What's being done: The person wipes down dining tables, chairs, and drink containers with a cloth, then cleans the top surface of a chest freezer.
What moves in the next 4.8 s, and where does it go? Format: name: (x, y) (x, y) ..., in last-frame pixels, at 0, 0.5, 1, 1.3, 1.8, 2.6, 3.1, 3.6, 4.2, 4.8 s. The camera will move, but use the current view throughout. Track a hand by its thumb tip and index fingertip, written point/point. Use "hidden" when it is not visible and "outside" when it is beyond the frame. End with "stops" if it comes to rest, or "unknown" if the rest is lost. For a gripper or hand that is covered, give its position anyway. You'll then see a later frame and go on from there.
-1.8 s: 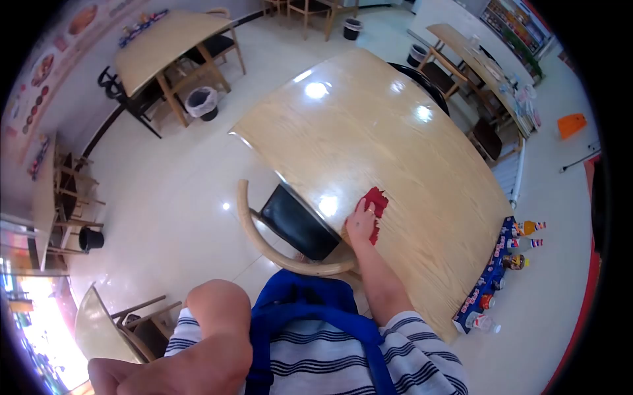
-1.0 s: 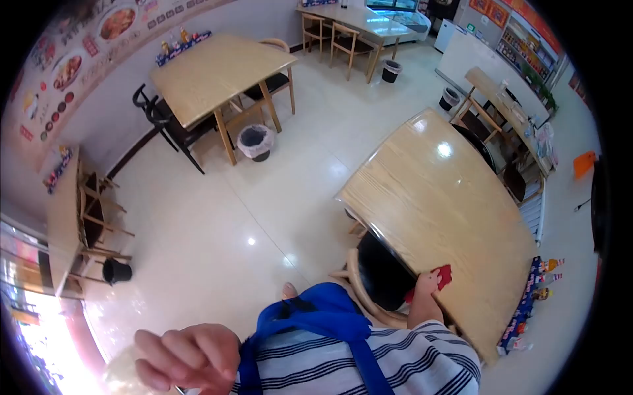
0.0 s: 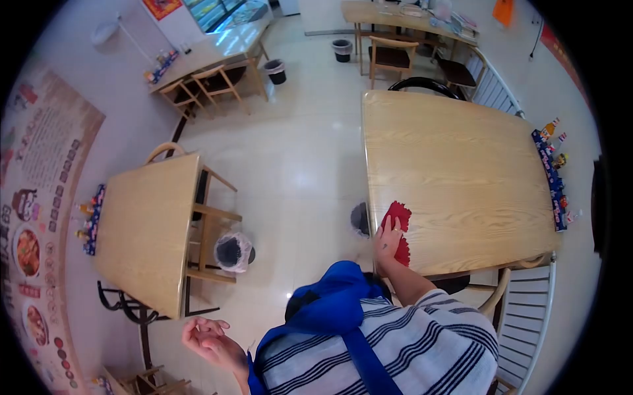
red cleaning cloth: (398, 225) (395, 188) (399, 192) (401, 155) (336, 76) (352, 39) (358, 21) (320, 1) outside outside
left hand: (201, 346)/(191, 321) (178, 173)/(176, 169) (210, 91)/(209, 90) (227, 64)/(225, 63) (261, 32)/(260, 31) (287, 1)/(288, 2) outside outside outside outside
right hand: (381, 228)/(390, 216) (382, 184)/(393, 179) (393, 182)/(404, 183) (391, 143)/(398, 151) (342, 73)/(343, 73) (359, 35)/(362, 36) (354, 20)/(357, 20) outside outside outside

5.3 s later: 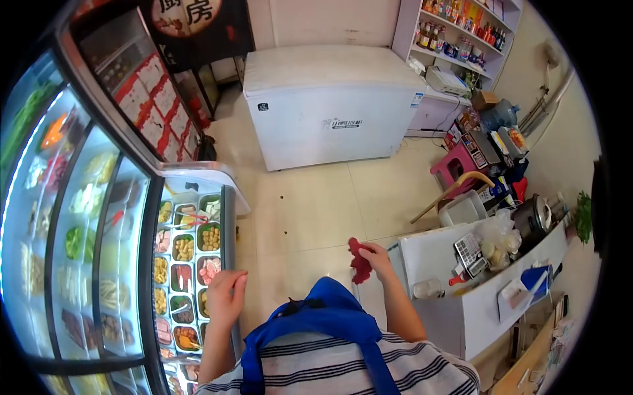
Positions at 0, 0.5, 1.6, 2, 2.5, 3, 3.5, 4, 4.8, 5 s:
red cleaning cloth: (359, 261) (357, 160) (290, 67) (267, 53) (252, 63) (344, 55) (250, 55) (291, 45) (307, 54) (264, 62)
left hand: (243, 279)/(243, 276) (266, 141)/(266, 140) (249, 86)/(242, 89) (248, 87)/(242, 89) (249, 83)/(242, 84) (247, 83)/(242, 85) (247, 85)/(241, 88) (243, 87)/(237, 90) (246, 81)/(242, 83) (245, 81)/(241, 84)
right hand: (360, 251)/(359, 247) (353, 152)/(356, 149) (287, 76)/(282, 70) (264, 59)/(262, 53) (255, 68)/(252, 64) (337, 56)/(339, 54) (247, 59)/(247, 59) (297, 49)/(296, 48) (306, 59)/(306, 56) (267, 66)/(264, 65)

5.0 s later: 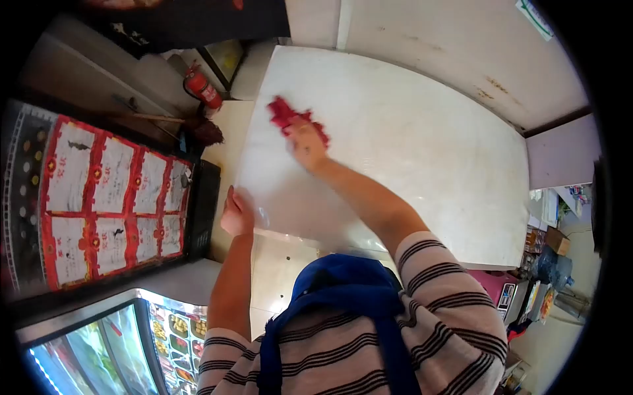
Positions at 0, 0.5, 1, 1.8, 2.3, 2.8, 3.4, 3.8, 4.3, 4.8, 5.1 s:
red cleaning cloth: (293, 119) (289, 216) (462, 208) (408, 171) (498, 132) (505, 228) (464, 237) (444, 215) (509, 173) (441, 118) (491, 112)
left hand: (236, 194)/(230, 186) (235, 194)/(229, 187) (228, 187)/(211, 179) (371, 196)/(357, 180) (373, 195)/(360, 180) (347, 180)/(335, 169) (373, 182)/(369, 165) (344, 173)/(331, 159) (370, 194)/(354, 180) (369, 197)/(356, 180) (374, 196)/(359, 180)
right hand: (297, 137)/(292, 131) (298, 235)/(286, 230) (462, 229)/(463, 218) (407, 193)/(401, 180) (498, 142)/(498, 138) (498, 230)/(499, 228) (452, 243)/(453, 229) (432, 224)/(429, 211) (505, 185)/(505, 182) (438, 126)/(432, 113) (491, 116)/(492, 112)

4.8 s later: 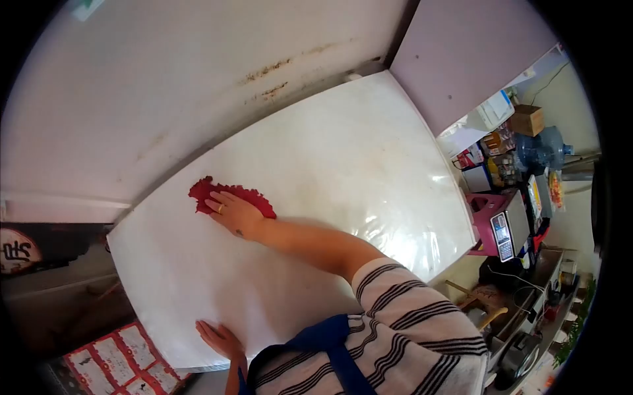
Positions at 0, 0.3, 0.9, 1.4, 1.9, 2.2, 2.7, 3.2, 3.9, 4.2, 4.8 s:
red cleaning cloth: (228, 198) (304, 96) (447, 155) (463, 276) (447, 327) (407, 341) (323, 333) (335, 303) (268, 242) (371, 179) (284, 333)
right hand: (227, 216)/(214, 206) (307, 101)/(307, 94) (445, 181)/(447, 165) (477, 270)/(478, 261) (471, 322)/(464, 308) (429, 341)/(417, 320) (345, 330)/(342, 315) (354, 313)/(345, 294) (274, 260)/(269, 251) (361, 192)/(361, 179) (302, 342)/(286, 342)

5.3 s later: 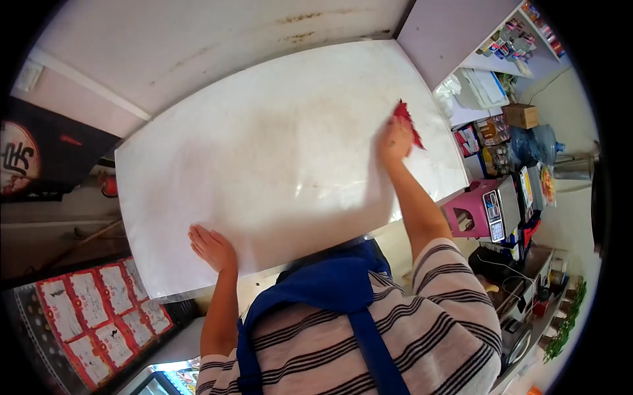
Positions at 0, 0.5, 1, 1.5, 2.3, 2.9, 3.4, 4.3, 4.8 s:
red cleaning cloth: (405, 122) (245, 159) (467, 159) (346, 119) (309, 58) (440, 103) (484, 172) (397, 70) (200, 123)
right hand: (387, 128)/(390, 119) (256, 173)/(247, 167) (461, 166)/(462, 159) (345, 133)/(342, 124) (308, 66)/(306, 65) (438, 116)/(441, 108) (479, 181)/(486, 172) (396, 81)/(399, 75) (203, 129)/(200, 125)

